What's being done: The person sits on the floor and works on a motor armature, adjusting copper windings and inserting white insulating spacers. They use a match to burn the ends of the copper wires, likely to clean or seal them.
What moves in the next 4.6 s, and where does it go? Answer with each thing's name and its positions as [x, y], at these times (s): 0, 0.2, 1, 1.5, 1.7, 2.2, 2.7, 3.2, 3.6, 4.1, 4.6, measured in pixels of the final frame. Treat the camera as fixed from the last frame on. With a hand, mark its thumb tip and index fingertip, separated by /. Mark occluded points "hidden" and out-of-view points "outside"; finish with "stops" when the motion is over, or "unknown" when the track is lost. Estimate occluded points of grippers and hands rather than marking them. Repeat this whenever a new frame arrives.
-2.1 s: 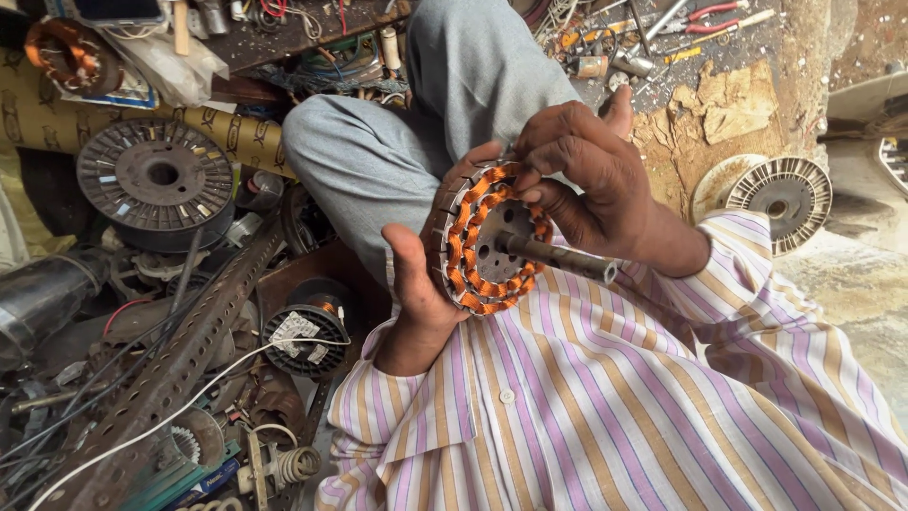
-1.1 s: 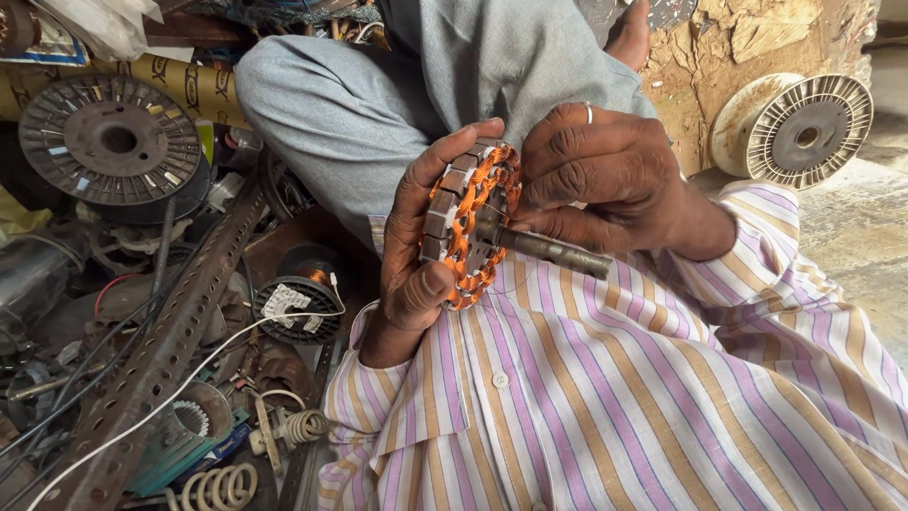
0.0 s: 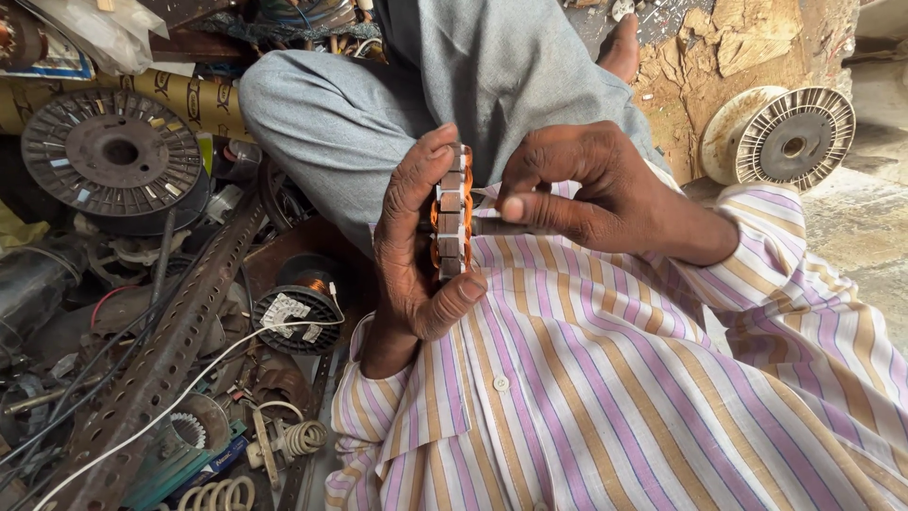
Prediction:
copper-wound motor armature with shaft: [454, 217] [461, 216] [497, 168] [557, 186] [569, 229] [571, 242] [570, 245] [561, 238] [564, 240] [546, 232] [541, 229]
left hand: [484, 279]/[440, 160] [498, 281]/[447, 158] [530, 234]/[468, 115] [517, 228]/[501, 149] [518, 232]/[522, 198] [545, 258]/[553, 252] [551, 250]/[528, 247] [507, 222]/[499, 229] [547, 243]/[558, 219] [521, 225]/[521, 201] [507, 224]/[502, 193]
right hand: [508, 215]/[505, 206] [504, 213]/[497, 200] [587, 144]/[566, 123] [600, 115]/[584, 76] [560, 175]/[538, 134] [568, 185]/[516, 176] [558, 183]/[512, 185] [559, 179]/[512, 181] [564, 209]/[530, 176] [547, 257]/[552, 201] [537, 257]/[532, 237]

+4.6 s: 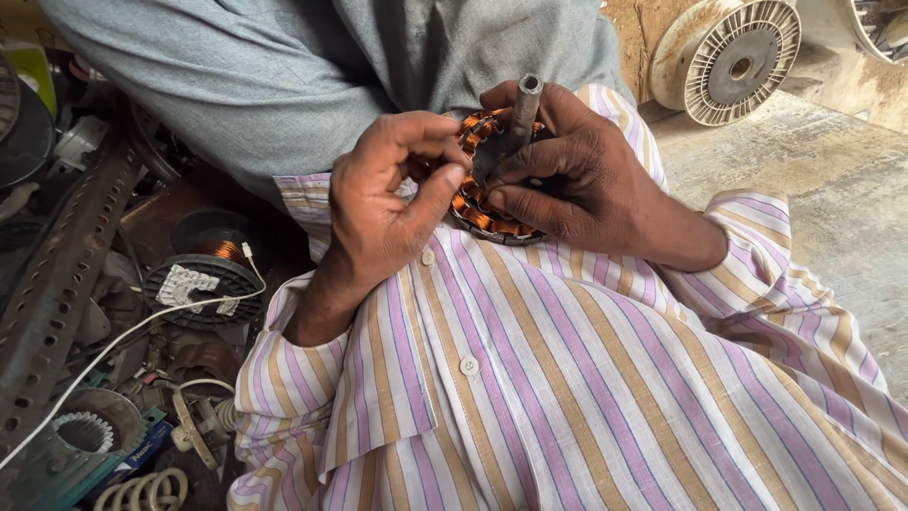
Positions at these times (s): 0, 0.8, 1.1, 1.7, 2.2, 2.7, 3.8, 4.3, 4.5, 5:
copper-wound motor armature with shaft: [499, 170] [505, 173] [506, 175] [504, 177] [502, 172] [506, 165] [549, 173] stops
left hand: [457, 164]/[451, 124] [472, 185]/[468, 149] [480, 189]/[475, 144] [467, 177]/[478, 136] [488, 172]/[491, 138] [465, 195]/[473, 125] [529, 261]/[533, 194] [531, 260]/[536, 192] [531, 255]/[535, 191] [526, 257]/[526, 193]
right hand: [495, 205]/[488, 180] [499, 205]/[491, 180] [498, 212]/[489, 184] [498, 214]/[491, 186] [501, 208]/[491, 181] [516, 180]/[508, 155] [574, 224]/[558, 195] [572, 214]/[589, 206] [578, 202]/[593, 202] [585, 183]/[591, 181]

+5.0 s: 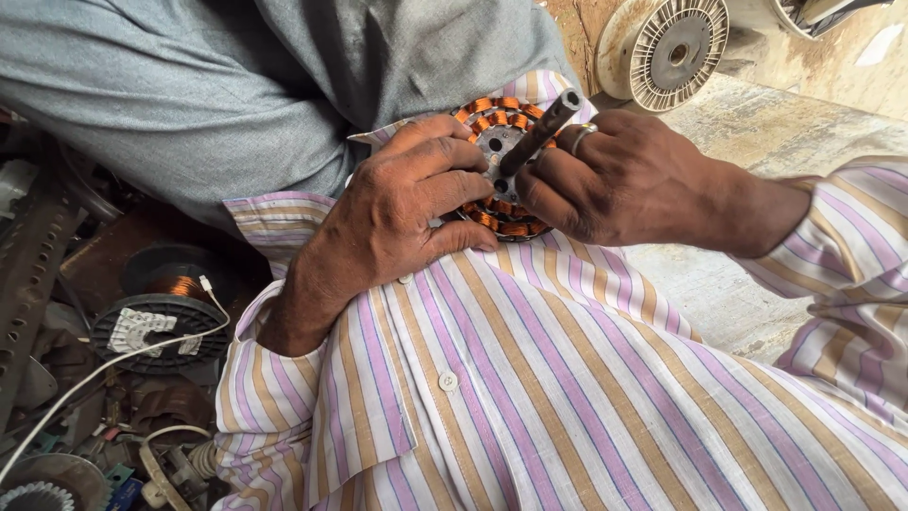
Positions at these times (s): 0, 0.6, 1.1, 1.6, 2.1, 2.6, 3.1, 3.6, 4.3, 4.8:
copper-wound motor armature with shaft: [506, 169] [509, 166] [506, 168] [506, 165] [505, 165] [509, 167] [505, 164] [519, 149] [509, 163] [504, 164]
left hand: [493, 256]/[486, 191] [511, 196]/[500, 147] [506, 184]/[487, 137] [498, 196]/[491, 134] [492, 185]/[497, 139] [499, 167]/[507, 141] [488, 181]/[475, 195] [513, 186]/[491, 201] [496, 196]/[495, 147] [489, 187]/[492, 136]
right hand: [542, 176]/[547, 173] [534, 159]/[540, 151] [520, 221]/[513, 191] [518, 201]/[516, 197] [513, 200]/[514, 191] [515, 196]/[512, 184] [516, 194]/[516, 188] [513, 211]/[502, 191] [519, 195]/[521, 179] [512, 199]/[517, 188]

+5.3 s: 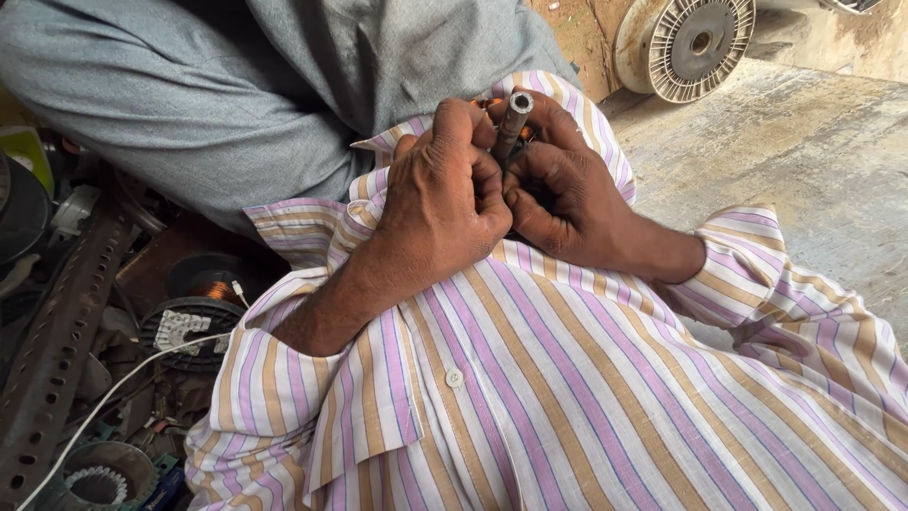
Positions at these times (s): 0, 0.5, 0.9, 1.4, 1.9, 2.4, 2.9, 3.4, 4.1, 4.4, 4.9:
left hand: [493, 195]/[485, 135] [486, 189]/[478, 129] [493, 184]/[484, 134] [482, 185]/[487, 142] [488, 187]/[485, 143] [489, 185]/[486, 132] [478, 184]/[481, 134] [497, 178]/[479, 118] [490, 154]/[473, 121] [496, 183]/[482, 179] [482, 158]/[485, 147]
right hand: [517, 196]/[515, 181] [516, 195]/[512, 185] [515, 191]/[513, 183] [518, 190]/[515, 184] [521, 190]/[514, 178] [515, 189]/[514, 184] [515, 188]/[507, 181] [518, 182]/[514, 179] [518, 199]/[513, 177] [515, 211]/[511, 185] [506, 204]/[485, 176]

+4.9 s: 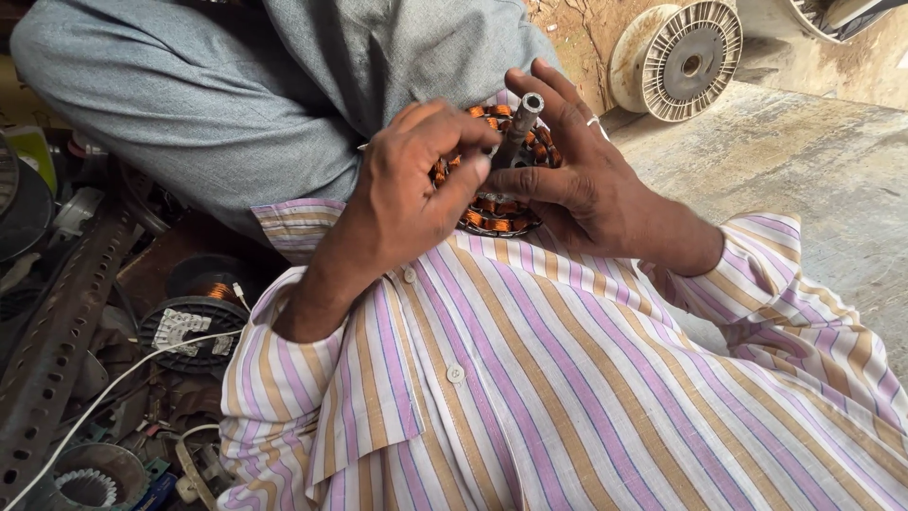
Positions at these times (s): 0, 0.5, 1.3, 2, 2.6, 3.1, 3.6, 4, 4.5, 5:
left hand: [485, 163]/[488, 153] [502, 189]/[483, 188] [496, 180]/[486, 167] [493, 183]/[473, 184] [459, 109]/[458, 114] [490, 165]/[480, 154] [515, 185]/[500, 174] [504, 159]/[493, 131] unknown
right hand: [507, 208]/[487, 181] [521, 209]/[515, 182] [520, 203]/[506, 180] [525, 195]/[519, 170] [528, 210]/[502, 189] [534, 192]/[517, 177] [526, 163]/[528, 167] [541, 113]/[524, 56] [540, 117]/[504, 99] [547, 99]/[515, 99]

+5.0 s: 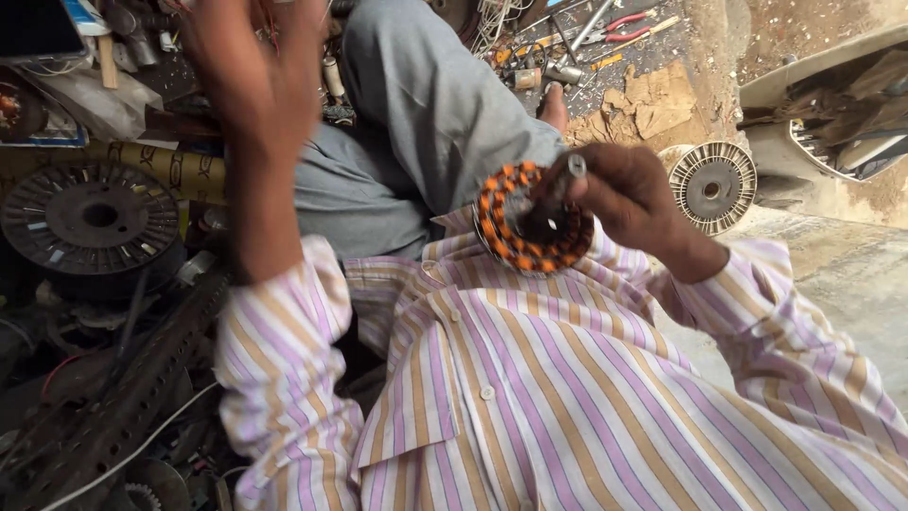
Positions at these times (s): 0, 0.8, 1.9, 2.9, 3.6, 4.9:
copper-wound motor armature with shaft: [533, 219] [531, 260] stops
yellow and red matchbox: hidden [529, 197] [526, 220] [509, 221] [512, 202] [494, 247]
left hand: outside [525, 223]/[511, 184] [520, 259]/[531, 241] [518, 255]/[507, 244] [521, 249]/[525, 221] [493, 281]/[495, 273]
right hand: [574, 186]/[551, 188] [551, 228]/[555, 171] [546, 178]/[522, 181] [546, 194]/[485, 181] [546, 257]/[492, 169] [502, 213]/[474, 217]

